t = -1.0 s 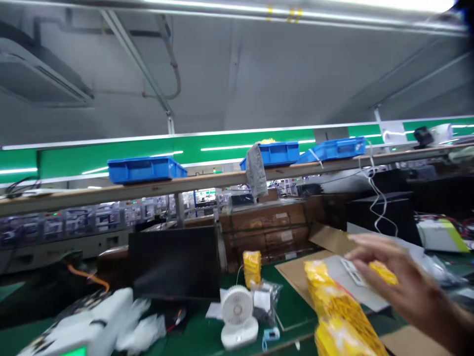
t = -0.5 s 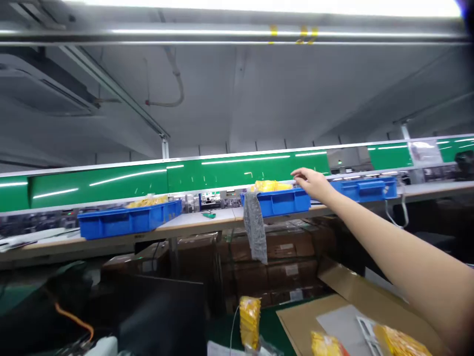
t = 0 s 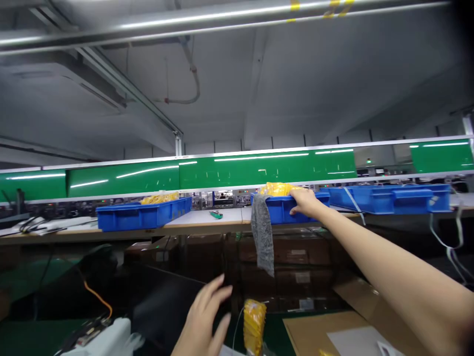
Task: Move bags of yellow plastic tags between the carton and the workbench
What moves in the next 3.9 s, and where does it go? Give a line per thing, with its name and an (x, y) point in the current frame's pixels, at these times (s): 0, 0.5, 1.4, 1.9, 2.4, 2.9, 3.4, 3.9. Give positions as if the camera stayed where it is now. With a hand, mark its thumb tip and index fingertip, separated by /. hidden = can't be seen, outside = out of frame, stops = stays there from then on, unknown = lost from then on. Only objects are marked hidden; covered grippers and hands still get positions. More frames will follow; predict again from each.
blue plastic bin: (287, 208) (306, 223) (294, 219) (304, 213) (301, 210) (303, 212) (301, 216) (286, 222)
bag of yellow tags: (277, 190) (287, 199) (276, 193) (298, 147) hidden hidden hidden hidden
gray bubble wrap strip: (262, 233) (265, 267) (271, 266) (271, 260) (263, 244) (263, 247) (265, 269) (278, 254)
left hand: (223, 319)/(236, 294) (283, 229)/(273, 221) (288, 224)/(275, 213) (286, 214)/(274, 203) (285, 210)/(269, 201) (286, 216)/(272, 208) (290, 236)/(281, 229) (297, 244)/(289, 240)
right hand: (294, 213)/(290, 200) (305, 207)/(300, 191) (284, 202)/(282, 186) (301, 171)/(298, 144) unknown

